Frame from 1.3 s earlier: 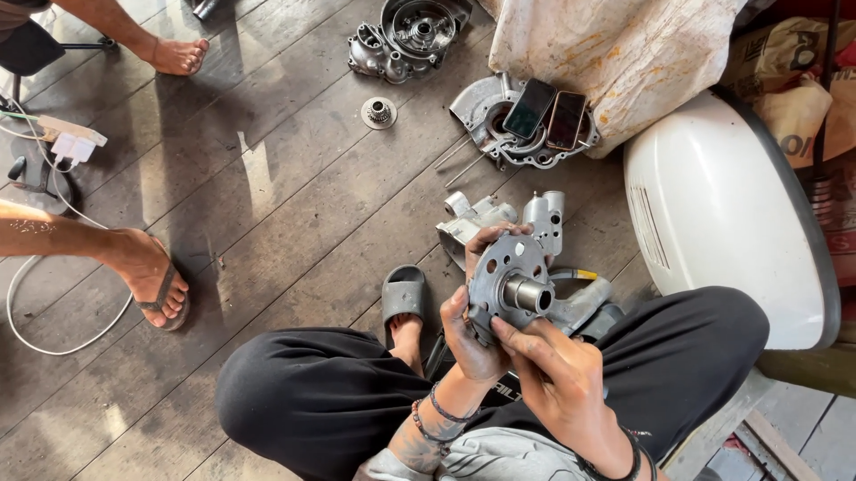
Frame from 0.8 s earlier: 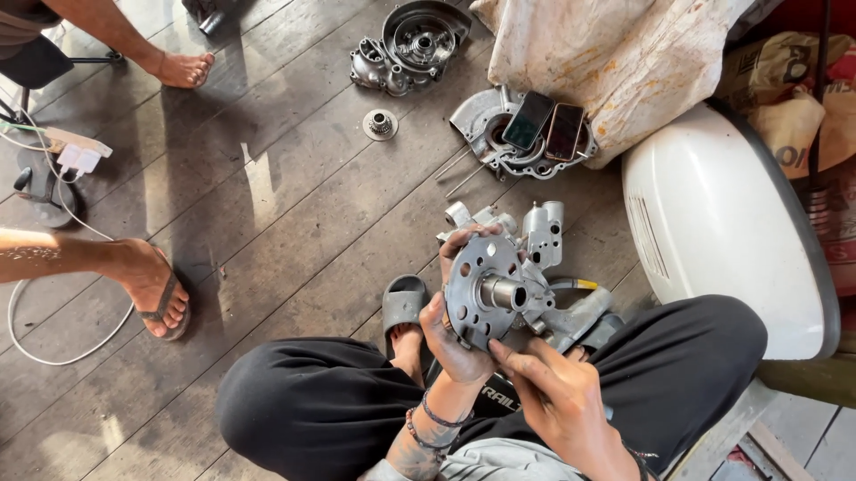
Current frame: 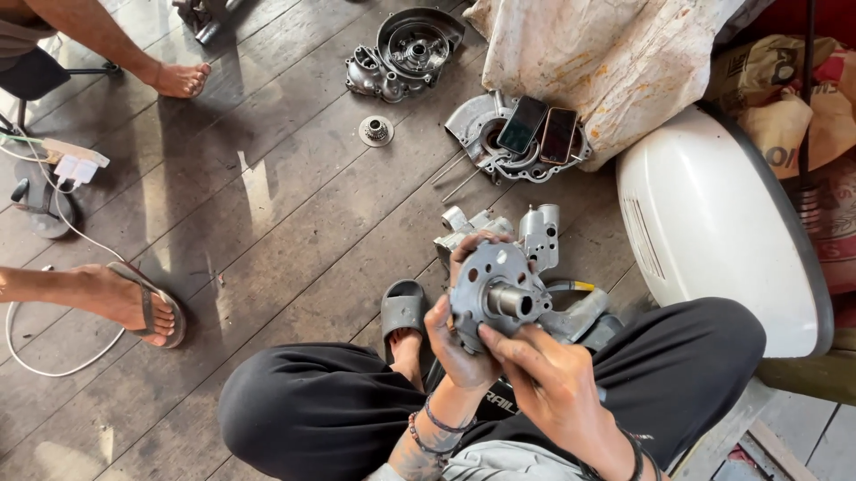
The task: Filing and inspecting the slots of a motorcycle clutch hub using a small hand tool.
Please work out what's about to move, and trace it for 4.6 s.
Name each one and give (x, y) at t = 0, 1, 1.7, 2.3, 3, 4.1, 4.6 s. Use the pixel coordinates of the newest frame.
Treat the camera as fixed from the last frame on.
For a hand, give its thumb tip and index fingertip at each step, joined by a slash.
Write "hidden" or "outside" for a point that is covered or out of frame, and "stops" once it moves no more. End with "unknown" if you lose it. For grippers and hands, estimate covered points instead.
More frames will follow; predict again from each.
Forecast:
small flat metal file: (528, 357) (517, 371) (533, 353) (559, 351) (576, 358) (559, 346) (549, 328)
left hand: (443, 297)/(481, 245) (432, 305)/(458, 246) (436, 299)/(459, 241) (462, 269)/(511, 231) (466, 270)/(509, 230) (447, 282)/(491, 234) (438, 283)/(483, 232)
right hand: (503, 352)/(483, 332) (500, 366)/(481, 345) (507, 343)/(487, 327) (542, 343)/(506, 335) (546, 355)/(526, 346) (568, 424)/(522, 345) (535, 327)/(547, 318)

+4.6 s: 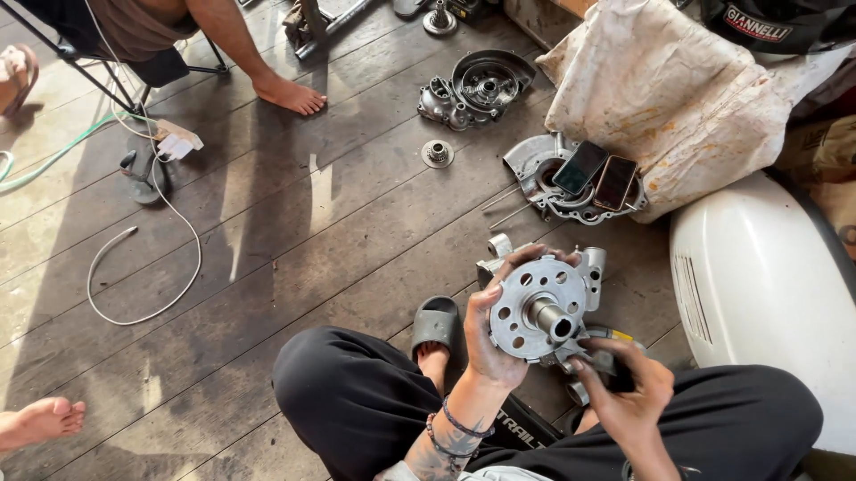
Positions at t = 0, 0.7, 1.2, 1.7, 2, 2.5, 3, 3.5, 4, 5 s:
perforated metal clutch hub: (539, 309) (581, 321) (579, 329) (635, 310) (652, 304) (642, 303) (634, 306) (626, 309) (628, 318) (617, 305)
small flat metal file: (588, 359) (645, 332) (623, 355) (707, 342) (721, 346) (714, 348) (694, 334) (673, 344) (689, 340) (705, 316)
left hand: (498, 288)/(545, 250) (552, 290)/(576, 261) (555, 296)/(584, 278) (578, 312)/(583, 279) (589, 316)/(590, 288) (584, 311)/(581, 291) (589, 305)/(585, 282) (590, 308)/(586, 281) (593, 313)/(585, 284) (578, 291)/(580, 280)
right hand: (575, 356)/(588, 349) (590, 350)/(618, 323) (571, 365)/(593, 317) (663, 341)/(670, 355) (665, 341)/(680, 364) (664, 342)/(674, 361) (659, 335)/(661, 340) (644, 338)/(650, 333) (656, 342)/(656, 347) (646, 327)/(660, 318)

